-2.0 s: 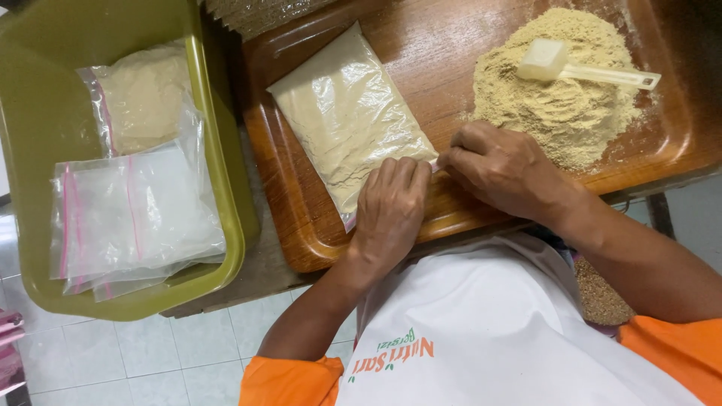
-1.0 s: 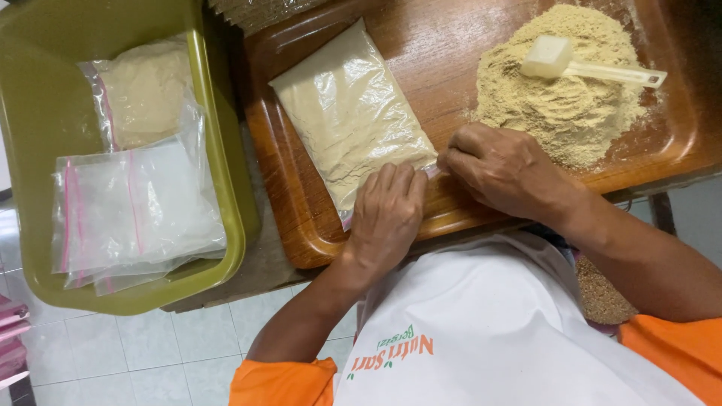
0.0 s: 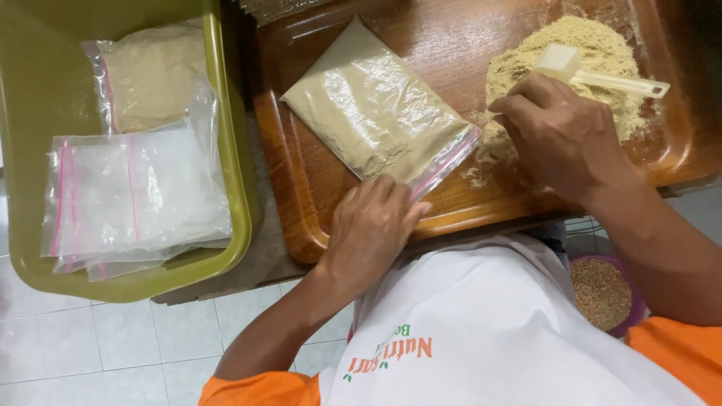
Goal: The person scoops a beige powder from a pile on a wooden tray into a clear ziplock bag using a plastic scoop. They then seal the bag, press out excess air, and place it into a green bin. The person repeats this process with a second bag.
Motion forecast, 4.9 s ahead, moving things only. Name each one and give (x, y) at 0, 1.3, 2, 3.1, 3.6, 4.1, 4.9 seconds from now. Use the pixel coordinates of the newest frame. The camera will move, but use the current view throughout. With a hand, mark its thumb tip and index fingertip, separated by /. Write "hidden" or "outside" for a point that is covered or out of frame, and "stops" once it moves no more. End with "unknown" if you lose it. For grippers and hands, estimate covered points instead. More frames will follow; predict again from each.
ziplock bag filled with beige powder: (378, 115) (375, 114) (363, 104) (413, 141) (412, 142) (414, 144) (411, 139)
left hand: (427, 209)/(405, 202) (456, 139)/(462, 93) (419, 66)/(365, 67) (379, 53)/(383, 20) (379, 50)/(367, 29) (383, 49)/(358, 47) (377, 50)/(370, 29)
right hand: (499, 117)/(503, 107) (465, 163)/(454, 162) (442, 107)/(449, 120) (417, 53)/(418, 51) (403, 55)/(413, 59) (403, 55)/(411, 64) (452, 56)/(457, 59)

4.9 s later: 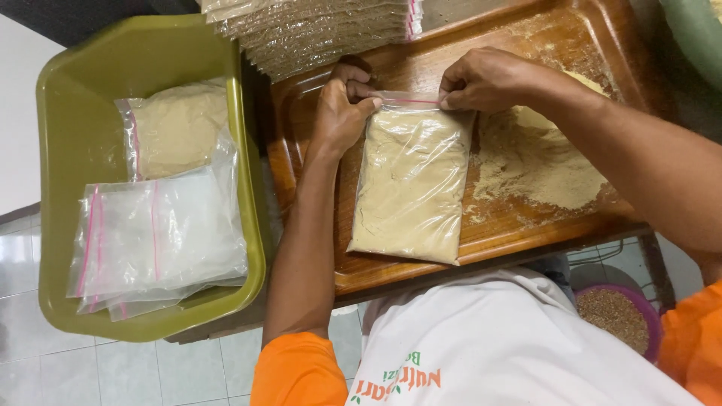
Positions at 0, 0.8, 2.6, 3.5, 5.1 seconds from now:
ziplock bag filled with beige powder: (412, 178) (414, 178) (225, 88) (179, 120) (188, 121)
left hand: (378, 101)/(371, 84) (381, 98)/(369, 80) (33, 98)/(9, 95) (123, 75)/(85, 68) (233, 132)/(227, 113)
right hand: (445, 104)/(450, 106) (425, 108)/(430, 107) outside (221, 99)/(217, 112) (557, 214)/(546, 198)

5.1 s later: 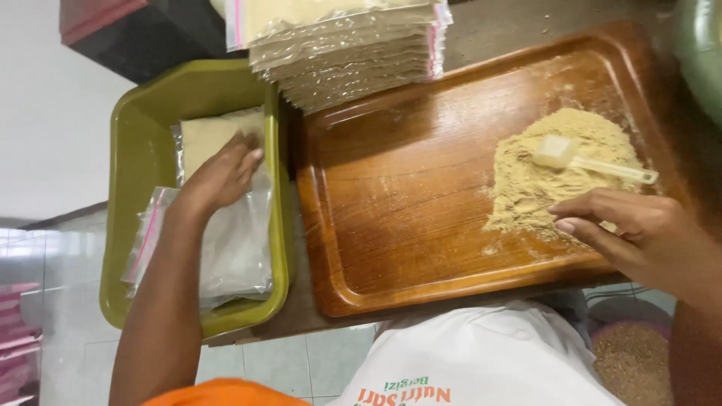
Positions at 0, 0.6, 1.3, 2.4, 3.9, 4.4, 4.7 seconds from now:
empty clear ziplock bag: (214, 246) (202, 247) (164, 176) (536, 143) (453, 68) (446, 72) (440, 68)
left hand: (257, 154)/(252, 136) (201, 230)/(193, 224) (107, 202)/(106, 179) (412, 122)/(404, 111) (429, 124)/(440, 126) (440, 133)/(440, 134) (441, 132)/(438, 136)
right hand: (567, 231)/(556, 216) (656, 195)/(651, 191) (582, 211)/(575, 203) (569, 157)/(546, 133) (428, 145)/(436, 127) (444, 140)/(441, 117) (447, 136)/(438, 130)

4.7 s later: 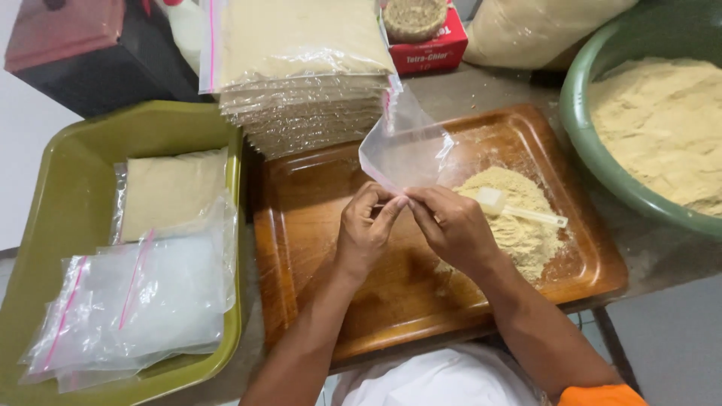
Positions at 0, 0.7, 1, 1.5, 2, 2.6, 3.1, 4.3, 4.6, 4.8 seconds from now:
empty clear ziplock bag: (404, 144) (414, 165) (405, 154) (411, 163) (439, 155) (421, 141) (403, 159) (396, 171) (398, 176) (408, 177)
left hand: (404, 197)/(401, 200) (395, 210)/(388, 214) (403, 205)/(391, 201) (389, 194)/(367, 150) (402, 167)/(402, 154) (359, 172)/(361, 160) (411, 190)/(392, 171) (380, 193)/(369, 176) (366, 180)/(358, 173) (369, 191)/(365, 178)
right hand: (409, 201)/(402, 195) (432, 182)/(424, 175) (412, 194)/(403, 193) (432, 181)/(423, 179) (473, 145)/(466, 139) (441, 164)/(431, 155) (433, 173)/(428, 163) (422, 173)/(426, 160) (414, 191)/(420, 180) (428, 184)/(435, 172)

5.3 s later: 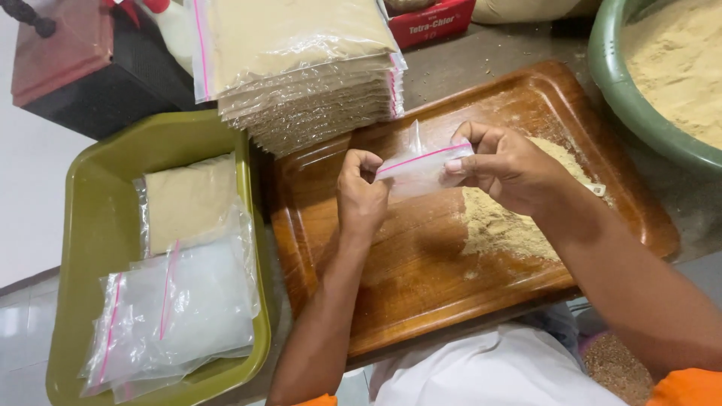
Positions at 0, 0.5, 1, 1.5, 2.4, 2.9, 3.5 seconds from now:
empty clear ziplock bag: (422, 165) (436, 154) (422, 153) (428, 161) (433, 157) (421, 163) (461, 151)
left hand: (388, 177)/(378, 164) (428, 185)/(405, 158) (390, 181)/(380, 160) (403, 183)/(396, 173) (442, 182)/(399, 146) (393, 173)/(386, 168) (438, 185)/(416, 159)
right hand: (450, 166)/(456, 152) (464, 137)/(469, 119) (459, 135)/(453, 124) (442, 156)/(455, 112) (466, 152)/(452, 137) (436, 189)/(458, 155) (495, 140)/(505, 139)

